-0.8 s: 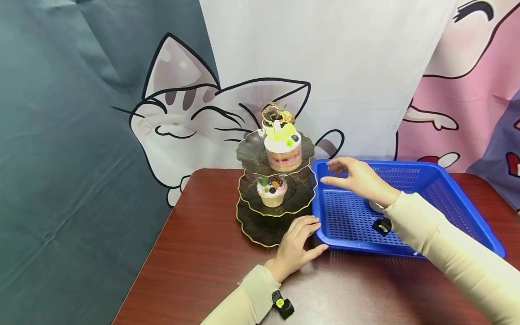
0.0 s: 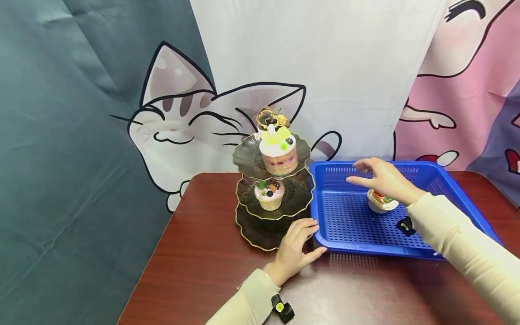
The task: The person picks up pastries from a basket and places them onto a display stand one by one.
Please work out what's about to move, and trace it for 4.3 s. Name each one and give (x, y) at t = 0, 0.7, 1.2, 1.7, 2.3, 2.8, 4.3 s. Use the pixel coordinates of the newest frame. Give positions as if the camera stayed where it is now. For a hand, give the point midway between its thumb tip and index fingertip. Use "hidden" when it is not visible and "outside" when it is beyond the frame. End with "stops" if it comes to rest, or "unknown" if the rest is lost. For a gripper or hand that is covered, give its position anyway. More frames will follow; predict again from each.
cupcake with strawberry and green leaf topping: (383, 200) (383, 200) (383, 200) (383, 198) (382, 198) (381, 196) (363, 183)
right hand: (352, 174) (368, 177) (382, 185) (385, 192) (382, 199) (382, 196) (366, 181)

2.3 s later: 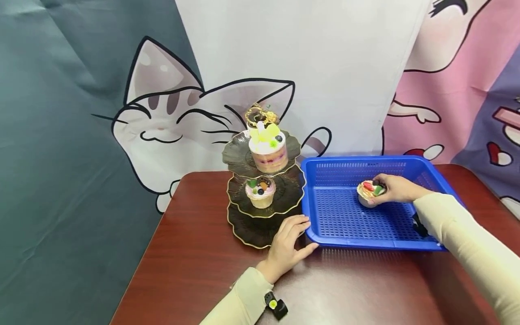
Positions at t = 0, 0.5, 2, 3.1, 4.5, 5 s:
cupcake with strawberry and green leaf topping: (371, 193) (371, 191) (353, 179) (334, 172) (292, 175) (289, 177)
right hand: (372, 193) (371, 191) (355, 177) (336, 170) (293, 173) (290, 176)

